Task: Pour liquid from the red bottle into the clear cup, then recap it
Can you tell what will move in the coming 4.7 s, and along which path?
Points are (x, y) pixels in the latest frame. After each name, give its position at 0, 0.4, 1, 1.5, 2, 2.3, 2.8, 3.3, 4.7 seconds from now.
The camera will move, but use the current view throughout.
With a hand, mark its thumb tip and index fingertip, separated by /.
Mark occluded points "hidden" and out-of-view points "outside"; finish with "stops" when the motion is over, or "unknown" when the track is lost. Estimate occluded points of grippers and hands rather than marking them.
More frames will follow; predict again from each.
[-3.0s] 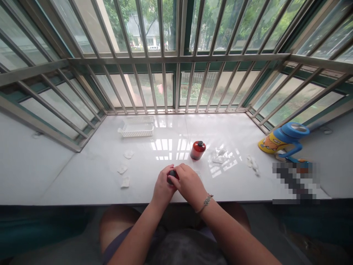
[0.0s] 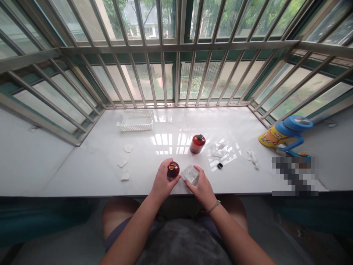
red bottle: (173, 171) (171, 173) (168, 178) (175, 182) (176, 183) (175, 182) (174, 181) stops
clear square cup: (190, 174) (194, 175) (192, 178) (193, 180) (194, 181) (194, 181) (192, 178) (191, 178) (191, 175)
left hand: (178, 175)/(173, 160) (178, 179)/(169, 162) (174, 187)/(168, 167) (176, 190)/(178, 171) (177, 190)/(179, 172) (178, 190)/(179, 171) (177, 189)/(177, 169) stops
right hand: (186, 180)/(194, 167) (192, 181)/(197, 168) (194, 186)/(195, 168) (197, 188)/(191, 170) (201, 189)/(190, 171) (201, 188)/(189, 170) (199, 186)/(187, 168) (198, 185)/(184, 167) (198, 180)/(184, 165)

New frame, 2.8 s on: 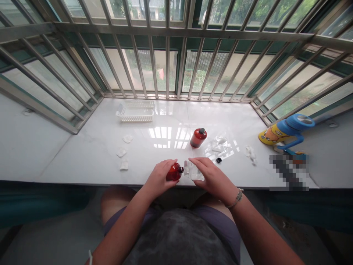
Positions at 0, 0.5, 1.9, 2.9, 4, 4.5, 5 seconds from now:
clear square cup: (192, 170) (192, 169) (192, 167) (191, 164) (190, 163) stops
right hand: (199, 178)/(188, 159) (198, 177)/(185, 159) (198, 172)/(186, 157) (199, 170)/(185, 156) (198, 169)/(183, 154) stops

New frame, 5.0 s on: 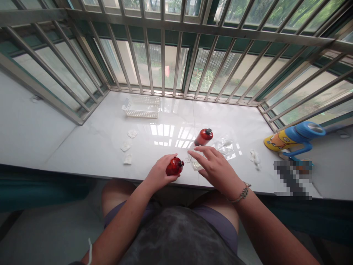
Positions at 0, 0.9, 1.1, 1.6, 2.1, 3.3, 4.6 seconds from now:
clear square cup: (196, 160) (196, 160) (196, 159) (195, 158) (194, 157) (192, 155) (190, 152)
right hand: (204, 166)/(188, 152) (205, 165)/(188, 153) (205, 164)/(187, 153) (201, 163)/(186, 154) (200, 161)/(185, 154) (198, 161)/(183, 155) (196, 161)/(181, 156)

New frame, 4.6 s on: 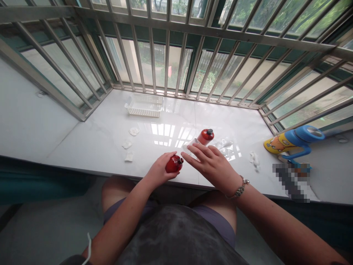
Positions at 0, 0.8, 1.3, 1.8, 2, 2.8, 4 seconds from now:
red bottle: (174, 164) (173, 165) (173, 165) (170, 162) (172, 160) hidden (187, 157)
clear square cup: (191, 150) (188, 150) (184, 151) (193, 161) (200, 164) (212, 168) (210, 168)
right hand: (197, 160)/(182, 154) (194, 160)/(180, 155) (192, 161)/(178, 155) (194, 169)/(195, 153) (199, 172)/(204, 156) (209, 173)/(215, 159) (222, 159)/(230, 151)

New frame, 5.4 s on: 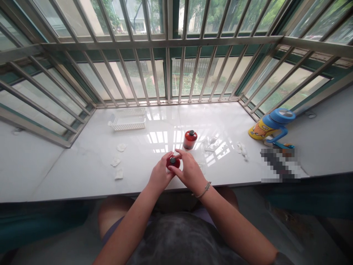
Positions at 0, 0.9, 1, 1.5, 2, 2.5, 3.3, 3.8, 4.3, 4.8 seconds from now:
white cotton balls: (244, 154) (244, 154) (244, 154) (244, 154) (242, 150) (246, 153) (205, 163) (201, 165) stops
left hand: (175, 169)/(171, 153) (175, 170)/(172, 155) (175, 170)/(172, 155) (182, 169)/(175, 154) (188, 177)/(186, 166) (198, 187)/(203, 172) (196, 186)/(203, 171) stops
right hand: (173, 166)/(175, 151) (174, 165)/(173, 154) (173, 165)/(173, 157) (198, 163)/(196, 156) (240, 150)/(244, 148) (243, 152)/(246, 150) (205, 168)/(205, 153) (203, 170)/(213, 154) (204, 170)/(212, 156) (201, 167)/(208, 158)

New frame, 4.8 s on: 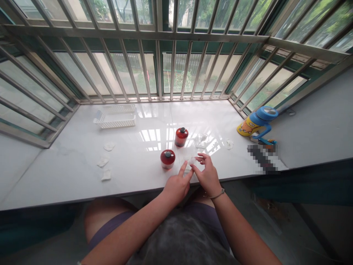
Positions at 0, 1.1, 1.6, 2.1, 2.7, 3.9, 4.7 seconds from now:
clear square cup: (190, 166) (190, 165) (192, 166) (193, 167) (205, 160) hidden (213, 156)
red bottle: (181, 137) (181, 137) (181, 137) (181, 137) (181, 137) (173, 137) (128, 145)
white cotton balls: (192, 162) (191, 162) (193, 165) (194, 165) (205, 161) hidden (213, 156)
left hand: (186, 183)/(192, 168) (186, 182)/(193, 168) (187, 183)/(195, 170) (186, 184)/(195, 172) (182, 179)/(187, 167) (174, 149)/(164, 139) (136, 144)/(121, 136)
right hand: (192, 164)/(198, 155) (194, 169)/(199, 159) (196, 168)/(202, 157) (193, 167)/(197, 156) (208, 158)/(212, 149) (172, 131)/(172, 131) (198, 137)/(201, 135)

